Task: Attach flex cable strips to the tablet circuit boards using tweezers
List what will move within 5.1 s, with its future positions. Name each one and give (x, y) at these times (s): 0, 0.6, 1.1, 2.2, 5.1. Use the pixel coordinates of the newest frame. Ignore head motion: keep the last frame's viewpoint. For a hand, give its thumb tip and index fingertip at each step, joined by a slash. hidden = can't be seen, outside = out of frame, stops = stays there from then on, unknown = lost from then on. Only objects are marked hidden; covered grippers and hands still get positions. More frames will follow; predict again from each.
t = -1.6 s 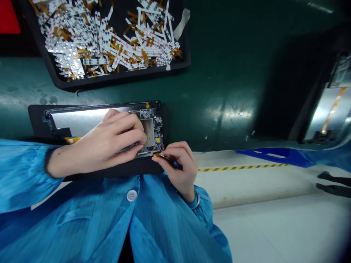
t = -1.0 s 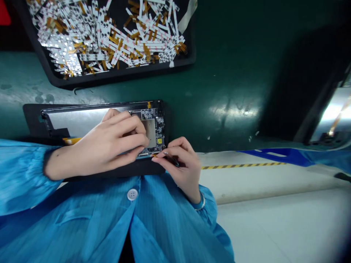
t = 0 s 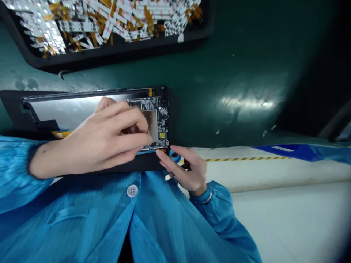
metal tweezers: (177, 171) (177, 172) (173, 178) (174, 172) hidden
left hand: (140, 145)/(146, 143) (141, 153)/(155, 149) (141, 152)/(153, 147) (143, 149)/(154, 148) unknown
right hand: (160, 159)/(154, 154) (162, 160)/(154, 155) (162, 166)/(153, 152) (166, 159)/(159, 155) unknown

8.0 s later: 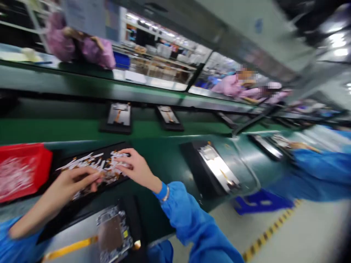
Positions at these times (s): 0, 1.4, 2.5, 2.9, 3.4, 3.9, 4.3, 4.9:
metal tweezers: hidden hidden (127, 182) (129, 182) (130, 182) (129, 182) (129, 183) (156, 246)
white and amber flex cable strip: (109, 169) (110, 207) (116, 207) (115, 206) (116, 206) stops
left hand: (100, 177)/(98, 187) (92, 213)/(102, 207) (109, 214)/(115, 205) (109, 221)/(114, 210) (104, 230)/(116, 213) (106, 233)/(117, 211) (103, 228)/(120, 211) (130, 246)/(122, 234)
right hand: (114, 170)/(113, 163) (117, 202)/(109, 210) (118, 191)/(127, 183) (119, 189)/(129, 182) (119, 193)/(127, 185) (118, 191)/(128, 184) (116, 193)/(127, 184) (142, 250)/(145, 248)

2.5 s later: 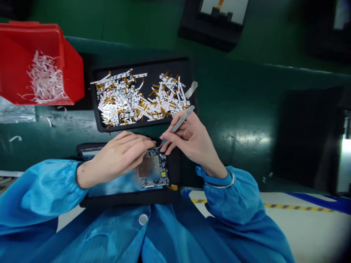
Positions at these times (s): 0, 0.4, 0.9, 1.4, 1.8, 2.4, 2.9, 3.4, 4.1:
metal tweezers: (177, 126) (179, 125) (182, 126) (182, 127) (182, 128) (194, 198) (172, 208) (164, 197) (172, 211)
left hand: (147, 152)/(154, 146) (145, 159)/(152, 151) (140, 164)/(153, 153) (141, 165)/(156, 153) (139, 161)/(159, 154) (165, 186)/(158, 173) (157, 175)/(153, 174) (151, 172)/(150, 170) (151, 170)/(151, 170)
right hand: (162, 134)/(175, 126) (164, 132)/(177, 125) (162, 136)/(176, 129) (162, 133)/(178, 129) (160, 136)/(176, 128) (176, 192)/(181, 193) (167, 192)/(159, 195) (165, 190)/(162, 189) (169, 196)/(162, 192)

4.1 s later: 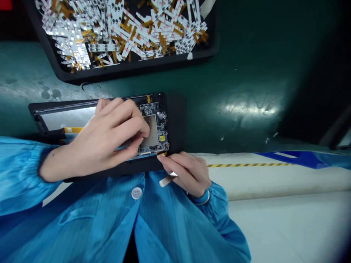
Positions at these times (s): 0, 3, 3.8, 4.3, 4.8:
metal tweezers: (170, 178) (284, 88) hidden hidden hidden
right hand: (166, 163)/(158, 159) (277, 67)/(271, 50) unknown

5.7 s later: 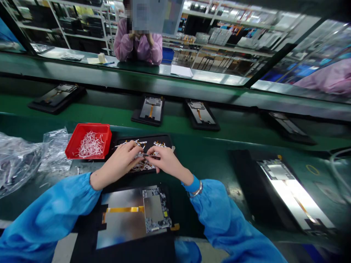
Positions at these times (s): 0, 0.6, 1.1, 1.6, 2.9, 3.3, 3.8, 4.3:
metal tweezers: hidden (158, 157) (149, 176) hidden (174, 168) stops
white and amber flex cable strip: (145, 155) (146, 158) (144, 172) (153, 184) (159, 186) stops
left hand: (141, 157)/(142, 155) (144, 158)/(140, 163) (131, 168)/(126, 170) (121, 159)/(118, 150) (152, 196)/(156, 193) (157, 194)/(159, 191) (156, 188)/(159, 185) (153, 197)/(162, 192)
right hand: (145, 159)/(146, 158) (145, 162)/(147, 156) (157, 178)/(148, 178) (161, 183)/(155, 184) (169, 168)/(173, 170) (163, 175)/(171, 171) stops

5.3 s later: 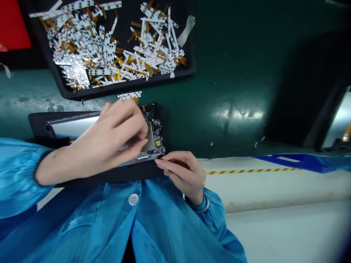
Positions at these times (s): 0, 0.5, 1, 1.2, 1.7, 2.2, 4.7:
metal tweezers: (167, 172) (169, 172) (170, 172) (170, 171) (177, 152) (174, 148) hidden
left hand: (146, 137)/(141, 138) (135, 135)/(133, 137) (136, 134)/(132, 136) (136, 135)/(132, 136) (141, 156)/(152, 154) (142, 156)/(154, 155) unknown
right hand: (165, 164)/(154, 162) (161, 162)/(155, 160) (160, 161)/(156, 162) (159, 161)/(155, 161) (155, 156)/(168, 156) (152, 162)/(169, 150) unknown

